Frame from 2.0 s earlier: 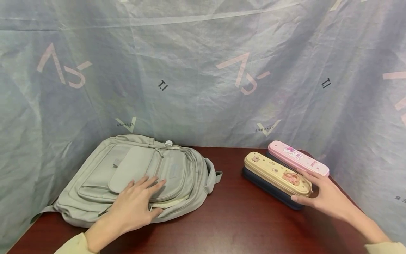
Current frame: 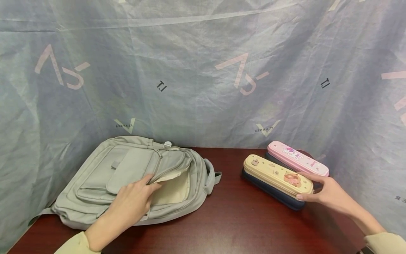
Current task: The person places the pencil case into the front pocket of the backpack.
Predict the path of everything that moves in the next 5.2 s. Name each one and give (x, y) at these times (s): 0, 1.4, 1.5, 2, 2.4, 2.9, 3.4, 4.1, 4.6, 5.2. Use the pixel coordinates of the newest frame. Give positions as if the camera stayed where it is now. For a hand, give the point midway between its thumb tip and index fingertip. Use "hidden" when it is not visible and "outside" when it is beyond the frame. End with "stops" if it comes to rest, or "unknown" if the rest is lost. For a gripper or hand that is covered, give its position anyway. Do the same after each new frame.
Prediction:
yellow pencil case: (278, 176) (280, 177) (280, 177) (281, 178) (282, 178) (279, 174) (269, 169) (250, 164) (239, 162) (226, 159)
left hand: (156, 191) (145, 172) (143, 171) (131, 164) (126, 164) (120, 163) (117, 163) stops
right hand: (298, 185) (306, 185) (306, 185) (308, 184) (309, 183) (306, 179) (295, 173) (274, 166) (263, 163) (249, 160)

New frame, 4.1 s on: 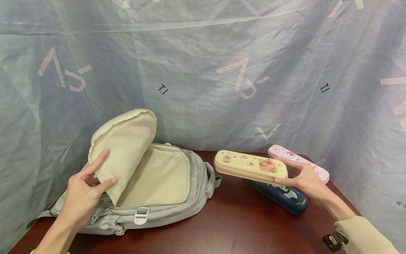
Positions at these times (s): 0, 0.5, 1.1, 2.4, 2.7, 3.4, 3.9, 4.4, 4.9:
yellow pencil case: (251, 167) (240, 165) (227, 162) (187, 158) (180, 159) (163, 159) (155, 161) (152, 162) (152, 164)
right hand: (275, 169) (263, 166) (249, 163) (209, 156) (201, 156) (184, 154) (174, 155) (170, 157) (169, 158)

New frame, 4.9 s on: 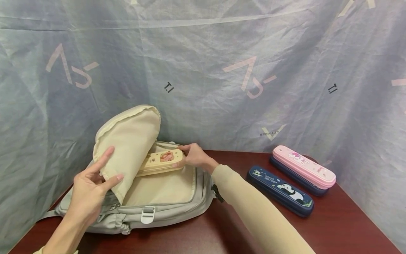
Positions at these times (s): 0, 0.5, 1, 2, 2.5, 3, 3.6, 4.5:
right hand: (175, 157) (174, 159) (175, 162) (172, 162) (170, 164) (173, 163) (207, 173) (293, 197)

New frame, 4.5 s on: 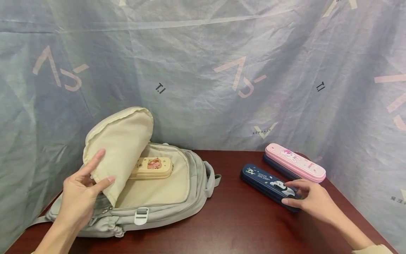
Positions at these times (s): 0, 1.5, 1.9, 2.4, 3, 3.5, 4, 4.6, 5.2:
navy panda pencil case: (271, 186) (271, 191) (269, 193) (267, 193) (265, 193) (264, 193) (264, 191) (263, 183) (249, 174)
right hand: (284, 193) (294, 197) (292, 196) (292, 197) (291, 195) (288, 195) (289, 190) (287, 183) (275, 173)

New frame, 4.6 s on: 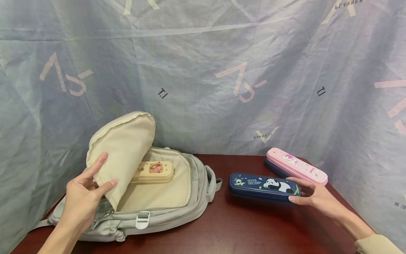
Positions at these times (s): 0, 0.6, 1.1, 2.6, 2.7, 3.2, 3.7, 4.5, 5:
navy panda pencil case: (264, 188) (250, 178) (239, 177) (192, 178) (189, 179) (175, 182) (166, 185) (155, 187) (153, 187)
right hand: (288, 187) (276, 177) (265, 175) (217, 176) (214, 176) (199, 177) (189, 179) (176, 180) (172, 181)

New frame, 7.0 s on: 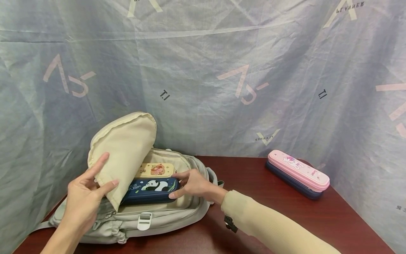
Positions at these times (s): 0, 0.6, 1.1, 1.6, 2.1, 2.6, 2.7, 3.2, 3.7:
right hand: (170, 187) (168, 189) (167, 189) (167, 188) (166, 188) (170, 186) (173, 184) (208, 184) (245, 186)

